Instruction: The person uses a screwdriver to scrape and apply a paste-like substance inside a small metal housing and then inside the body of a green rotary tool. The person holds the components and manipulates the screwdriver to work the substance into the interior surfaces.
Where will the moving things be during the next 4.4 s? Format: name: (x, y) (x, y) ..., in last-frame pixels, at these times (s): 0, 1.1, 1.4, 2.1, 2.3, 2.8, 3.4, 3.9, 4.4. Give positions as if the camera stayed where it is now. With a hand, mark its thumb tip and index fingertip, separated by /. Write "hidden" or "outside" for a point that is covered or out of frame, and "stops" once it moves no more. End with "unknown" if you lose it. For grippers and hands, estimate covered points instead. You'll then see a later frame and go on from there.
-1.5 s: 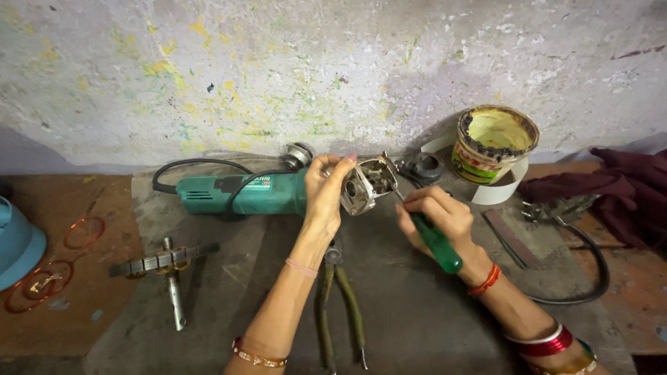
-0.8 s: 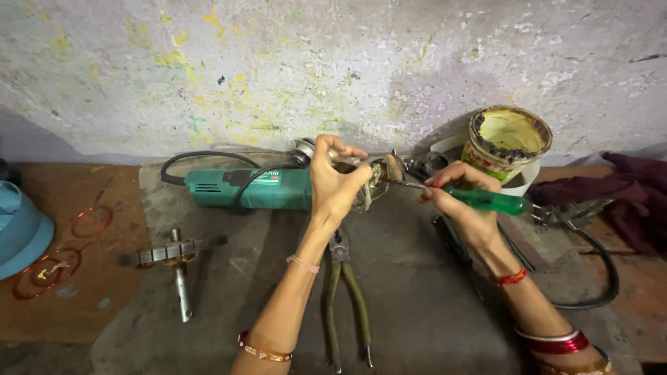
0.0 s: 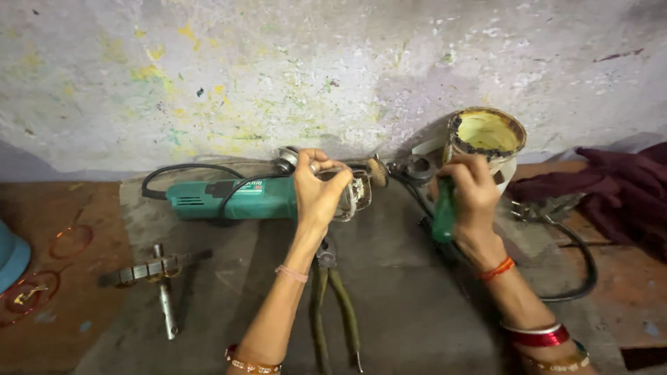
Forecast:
green-handled screwdriver: (446, 187) (433, 196) (424, 206) (445, 201) (454, 192) (451, 189) (545, 170) (465, 181) (450, 187)
small silver metal gear housing: (352, 194) (355, 194) (355, 195) (356, 196) (356, 196) (357, 195) (368, 199) (363, 198) (362, 198)
left hand: (348, 171)/(326, 158) (349, 173)/(331, 160) (349, 174)/(330, 161) (351, 175)/(331, 161) (350, 173)/(332, 161) (351, 175)/(332, 161) (349, 171)/(347, 171) stops
right hand: (441, 174)/(444, 169) (424, 187)/(433, 187) (421, 197)/(428, 194) (434, 172)/(444, 175) (438, 169)/(442, 170) (434, 169)/(445, 166) (545, 144)/(531, 153) (463, 178)/(467, 168) (451, 187)/(440, 173)

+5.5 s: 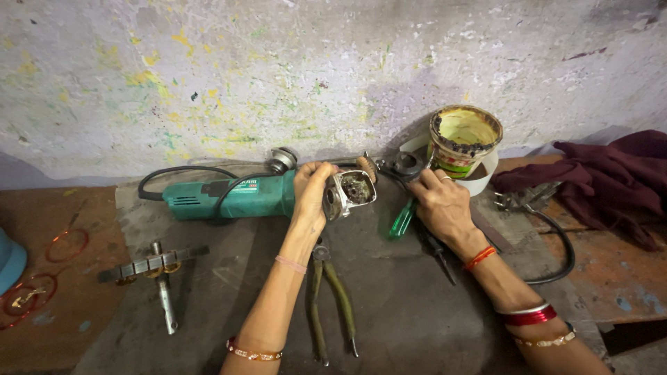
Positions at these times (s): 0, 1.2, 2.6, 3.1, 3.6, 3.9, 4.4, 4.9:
green-handled screwdriver: (414, 196) (417, 191) (385, 219) (385, 219) (381, 219) (379, 225) (376, 227) (372, 203)
small silver metal gear housing: (350, 192) (349, 191) (367, 188) (408, 167) (427, 182) (427, 187) (433, 192) (433, 192)
maroon cloth: (604, 180) (604, 180) (604, 180) (604, 180) (604, 180) (604, 180) (604, 180) (620, 182)
left hand: (331, 166)/(328, 167) (329, 166)/(328, 168) (352, 176)/(351, 164) (355, 170)/(351, 163) (383, 241)/(366, 228) (378, 243)/(366, 230) (387, 244)/(364, 232) (369, 210)/(357, 215)
right hand: (422, 198)/(415, 189) (425, 189)/(417, 185) (397, 228)/(362, 142) (418, 192)/(409, 127) (428, 200)/(441, 158) (438, 179)/(443, 169) (494, 160)/(504, 157) (529, 190)/(534, 175)

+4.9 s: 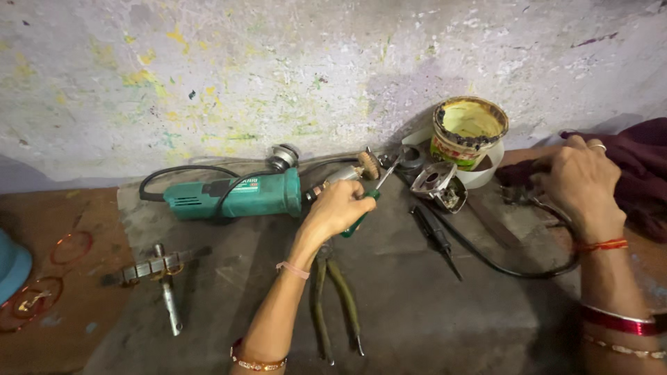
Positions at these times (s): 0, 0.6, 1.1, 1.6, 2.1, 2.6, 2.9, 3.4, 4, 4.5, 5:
green-handled screwdriver: (372, 197) (438, 219) (436, 221) (432, 222) (425, 218) (410, 199) (390, 184) (371, 171) (379, 164) (385, 162) (400, 149)
green angle grinder body with cord: (235, 197) (235, 197) (235, 197) (235, 197) (235, 197) (235, 197) (235, 197) (235, 197) (223, 200) (247, 170) (284, 153)
maroon cloth: (631, 172) (653, 178) (609, 193) (620, 190) (597, 192) (595, 195) (567, 192) (544, 200) stops
left hand: (370, 203)/(358, 209) (430, 220)/(432, 237) (432, 223)/(433, 239) (424, 227)/(425, 242) (422, 234)/(410, 231) (401, 204)/(397, 215) (374, 183)/(389, 197) (365, 172)/(368, 172) (266, 204)/(270, 167) (280, 188)/(268, 144) (318, 163)/(284, 126)
right hand: (536, 181)/(541, 165) (544, 164)/(546, 162) (471, 217)/(457, 194) (538, 164)/(537, 153) (477, 196)/(465, 178) (564, 174)/(572, 164) (537, 177)/(557, 159) (377, 167)/(370, 162) (381, 183)/(393, 154) (391, 182)/(398, 150) (405, 161)/(414, 143)

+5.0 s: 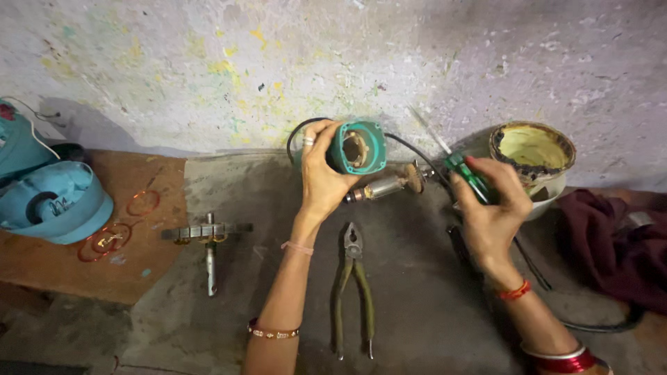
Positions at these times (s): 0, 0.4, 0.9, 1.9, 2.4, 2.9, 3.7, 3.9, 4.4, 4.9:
green-handled screwdriver: (454, 161) (448, 175) (470, 179) (427, 102) (459, 101) (452, 110) (367, 164) (352, 175) (344, 164) (353, 165)
green angle grinder body with cord: (342, 149) (350, 158) (362, 163) (342, 177) (335, 172) stops
left hand: (370, 164)/(345, 124) (376, 176)/(355, 127) (395, 178)/(368, 133) (357, 186)/(336, 150) (351, 180)/(322, 149) (355, 180)/(327, 147) (348, 175)/(326, 145) stops
right hand: (457, 176)/(469, 160) (458, 169)/(486, 163) (518, 160)/(519, 158) (483, 38)/(466, 47) (519, 34)/(500, 48) (498, 46)/(485, 55) (383, 155)/(400, 138) (348, 191)/(362, 167) (352, 175)/(356, 155) (361, 174)/(364, 157)

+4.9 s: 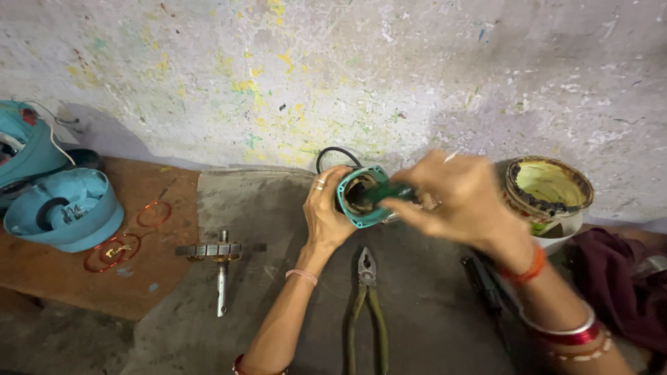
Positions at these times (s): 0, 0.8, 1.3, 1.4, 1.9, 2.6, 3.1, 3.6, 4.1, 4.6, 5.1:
green-handled screwdriver: (381, 193) (480, 153) (436, 176) (425, 176) (397, 191) (399, 194) (390, 197) (468, 221) (450, 286) stops
dark strip of sandpaper: hidden (547, 305) (547, 305) (547, 305) (547, 305) (547, 305) (547, 305) (547, 305) (547, 305) (547, 305) (583, 325)
right hand: (390, 203)/(394, 186) (529, 114)/(535, 105) (468, 152)/(473, 139) (457, 162)/(463, 146) (415, 192)/(415, 177) (425, 194)/(429, 180) (412, 202)/(418, 185) (494, 211)/(499, 199) (506, 297)/(499, 265) (568, 311)/(574, 297) (585, 327)/(593, 307)

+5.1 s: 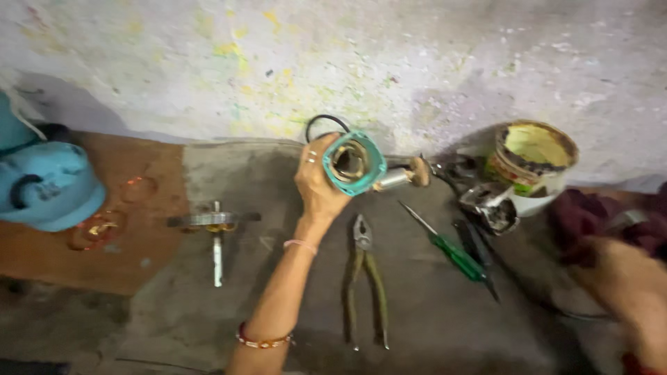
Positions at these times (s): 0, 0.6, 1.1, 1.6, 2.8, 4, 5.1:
dark strip of sandpaper: (568, 266) (366, 165) (352, 160) (365, 162) (371, 163) (375, 164) (368, 167)
left hand: (365, 167)/(338, 137) (355, 168)/(342, 139) (362, 174)/(346, 139) (361, 173)/(351, 141) stops
right hand: (562, 271)/(570, 252) (396, 165)/(391, 154) (387, 184)/(369, 173) (392, 185)/(367, 177) (395, 189)/(374, 175) (392, 187)/(369, 174) (393, 189)/(364, 175)

